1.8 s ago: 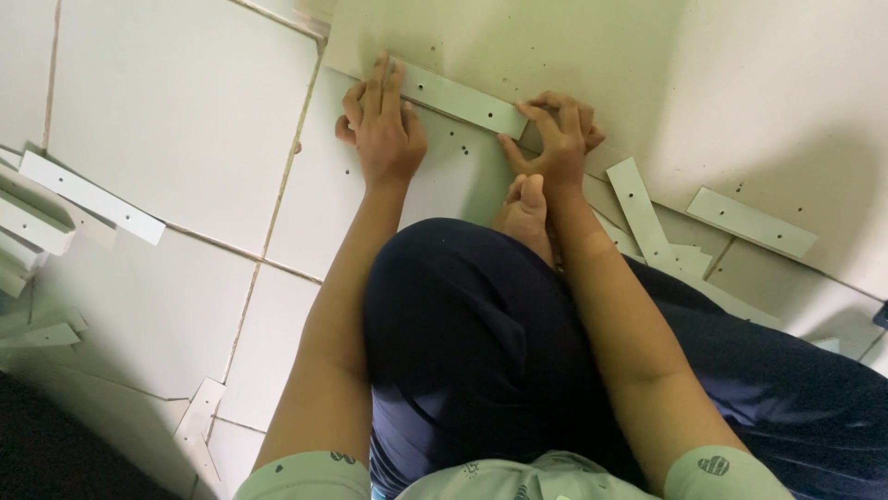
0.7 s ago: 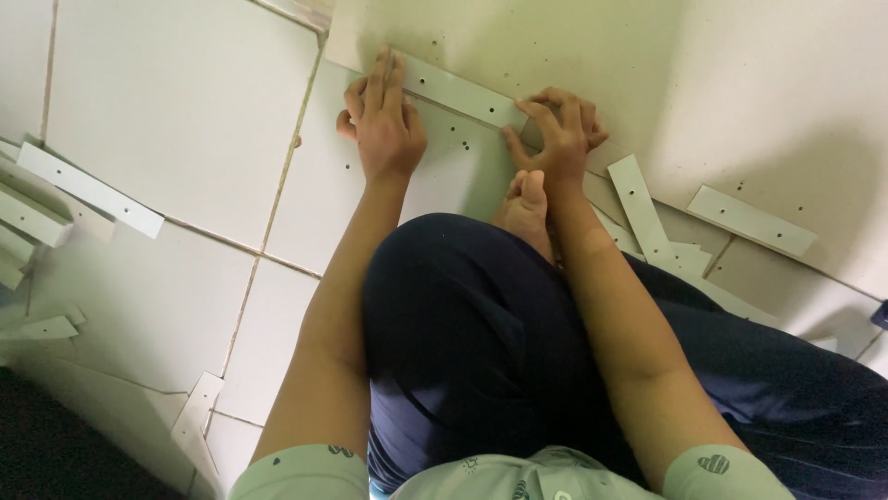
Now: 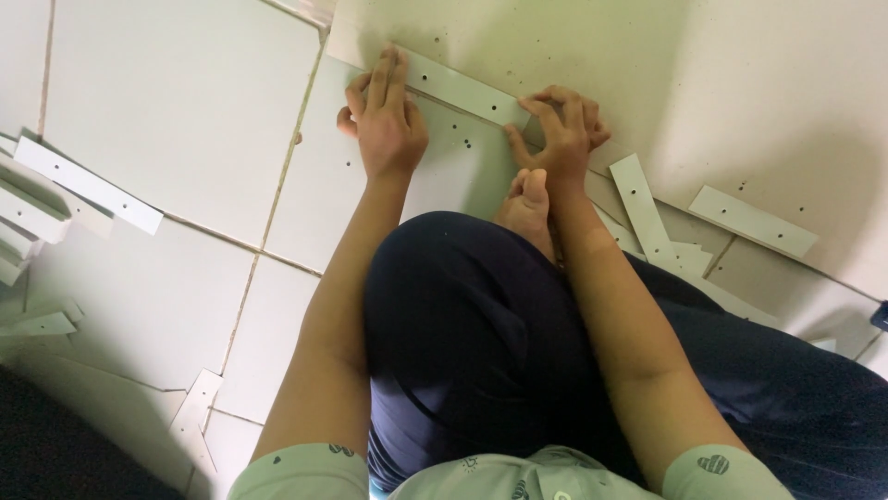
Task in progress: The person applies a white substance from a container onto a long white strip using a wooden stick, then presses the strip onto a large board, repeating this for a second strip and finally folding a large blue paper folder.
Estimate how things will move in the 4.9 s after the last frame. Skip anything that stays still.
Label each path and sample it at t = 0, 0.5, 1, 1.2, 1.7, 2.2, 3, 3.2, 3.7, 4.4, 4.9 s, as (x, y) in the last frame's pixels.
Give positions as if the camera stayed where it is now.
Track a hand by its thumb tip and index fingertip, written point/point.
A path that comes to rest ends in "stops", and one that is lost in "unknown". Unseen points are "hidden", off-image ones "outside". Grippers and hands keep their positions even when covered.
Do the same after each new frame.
left hand: (402, 103)/(404, 55) (403, 101)/(409, 56) (409, 101)/(421, 65) (407, 103)/(418, 66) (410, 107)/(417, 69) (409, 107)/(415, 65) (408, 108)/(417, 64) (408, 107)/(417, 66) (418, 110)/(437, 74) (444, 131)/(467, 99) (409, 101)/(362, 61)
right hand: (504, 124)/(521, 107) (517, 121)/(519, 93) (496, 129)/(486, 95) (496, 131)/(486, 95) (453, 120)/(431, 84) (453, 117)/(431, 83) (521, 143)/(503, 112) (523, 146)/(509, 112) (524, 145)/(510, 112) (519, 148)/(502, 115) (521, 145)/(541, 99)

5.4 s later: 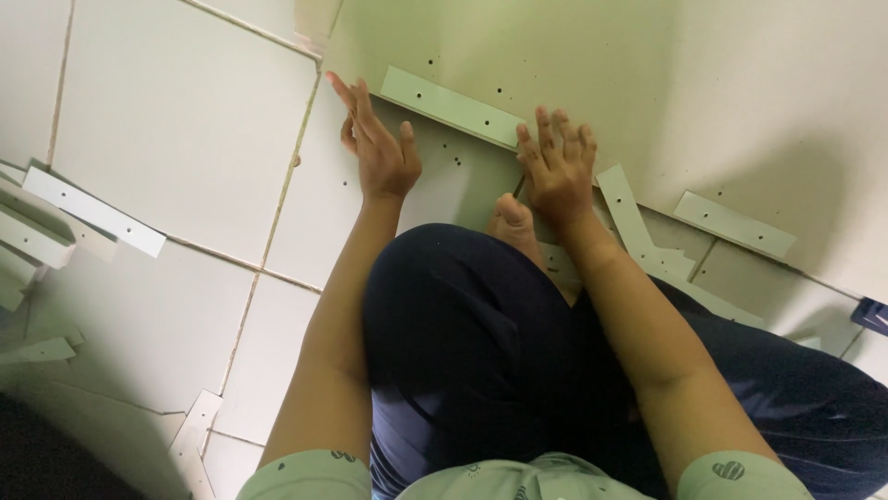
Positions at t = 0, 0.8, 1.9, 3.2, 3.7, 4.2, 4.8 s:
white cardboard strip with two holes: (451, 108) (430, 99) hidden hidden hidden hidden hidden
large navy POLO paper sheet with beige inside: (645, 108) (640, 105) (720, 76) (732, 134) (723, 101) (739, 105) (701, 107)
left hand: (404, 121)/(362, 84) (401, 130)/(380, 89) (378, 131)/(381, 103) (673, 227)/(723, 204) (643, 198)/(685, 151) (712, 188)/(714, 167) (698, 176)/(680, 192)
right hand: (522, 148)/(519, 124) (458, 107)/(434, 87) (700, 127)/(740, 134) (874, 263)/(882, 250) (883, 258)/outside (836, 235)/(883, 187) (741, 196)/(798, 160)

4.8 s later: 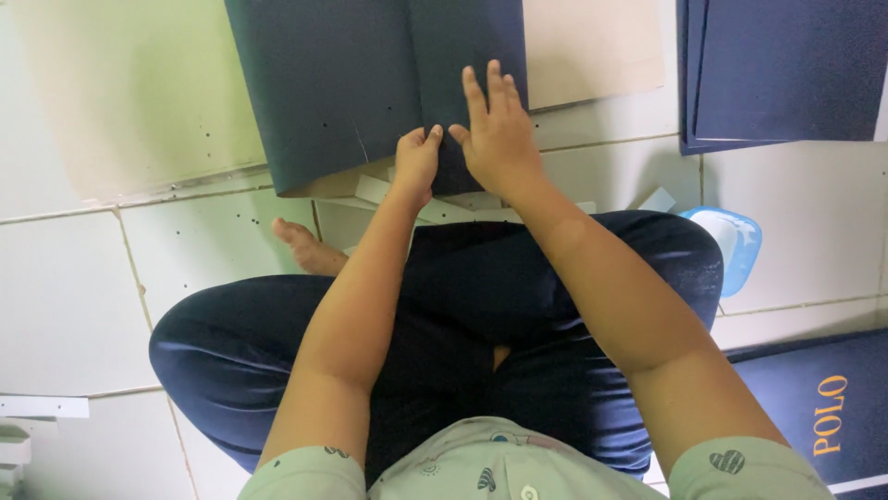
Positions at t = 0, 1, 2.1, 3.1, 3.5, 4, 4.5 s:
large navy POLO paper sheet with beige inside: (388, 76) (391, 89) (447, 83) (339, 105) (264, 111) (271, 98) (228, 129)
left hand: (436, 126)/(424, 148) (437, 134)/(424, 128) (441, 177)/(413, 145) (176, 167)/(203, 148) (144, 125)/(129, 128) (230, 131)/(191, 116) (204, 155)/(168, 154)
right hand: (453, 127)/(470, 74) (525, 96)/(551, 65) (578, 115)/(587, 112) (365, 130)/(402, 52) (282, 127)/(259, 77) (277, 145)/(280, 125) (228, 174)/(243, 156)

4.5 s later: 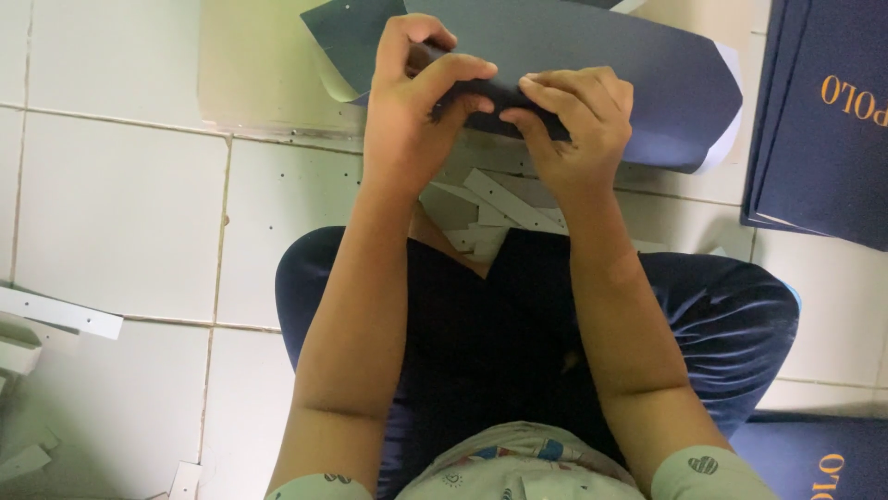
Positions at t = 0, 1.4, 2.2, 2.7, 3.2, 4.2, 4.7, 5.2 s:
large navy POLO paper sheet with beige inside: (534, 67) (533, 76) (532, 80) (518, 82) (521, 84) (541, 80) (530, 90) (531, 107)
left hand: (489, 84)/(486, 70) (481, 78)/(489, 109) (467, 89)/(488, 96) (424, 63)/(441, 73) (410, 64)/(422, 62) (504, 98)/(522, 115) (484, 101)/(505, 129) (443, 105)/(494, 112)
right hand: (500, 106)/(521, 94) (518, 89)/(509, 110) (520, 93)/(511, 113) (515, 101)/(551, 88) (537, 102)/(575, 90) (530, 102)/(547, 114) (523, 127)/(537, 125) (621, 135)/(627, 131)

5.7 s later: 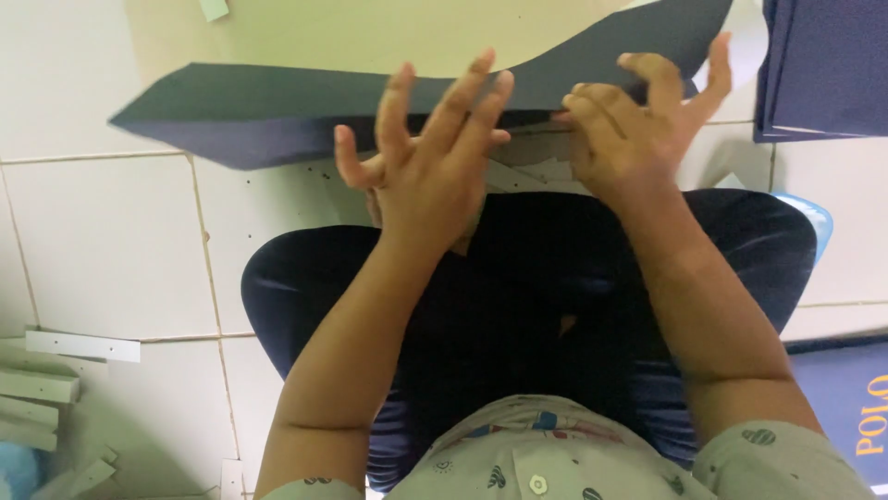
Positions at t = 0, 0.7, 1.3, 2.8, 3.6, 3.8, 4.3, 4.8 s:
white cardboard strip with two holes: (212, 8) (212, 8) (212, 8) (212, 8) (212, 8) (212, 8) (212, 8) (240, 154)
large navy POLO paper sheet with beige inside: (444, 76) (434, 69) (431, 81) (496, 61) (400, 61) (400, 61) (400, 61) (415, 37)
left hand: (475, 113)/(490, 72) (475, 90)/(498, 106) (504, 102)/(519, 112) (629, 260)/(649, 255) (596, 209)/(605, 200) (553, 172)/(561, 161) (61, 141)/(52, 120) (199, 149)/(197, 177)
right hand: (560, 94)/(573, 96) (709, 30)/(685, 50) (568, 107)/(546, 101) (669, 103)/(708, 31) (770, 44)/(799, 7) (735, 32)/(751, 21) (278, 101)/(270, 107) (253, 185)/(236, 148)

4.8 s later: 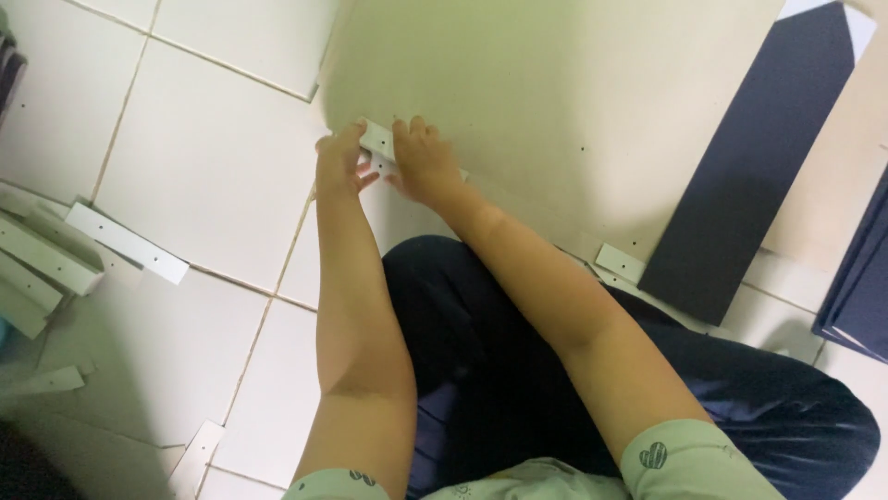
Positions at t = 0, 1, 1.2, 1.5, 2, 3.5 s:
white cardboard strip with two holes: (387, 144) (407, 88) (443, 132) hidden hidden hidden
large navy POLO paper sheet with beige inside: (569, 118) (581, 113) (559, 102) (572, 116) (685, 146) (622, 129)
left hand: (362, 125)/(332, 144) (312, 112)/(345, 113) (329, 102)/(350, 105) (367, 76)/(337, 40) (493, 97)/(451, 65) (494, 77)/(466, 54)
right hand: (394, 179)/(400, 142) (449, 118)/(428, 111) (485, 170)/(470, 163) (693, 271)/(690, 286) outside outside

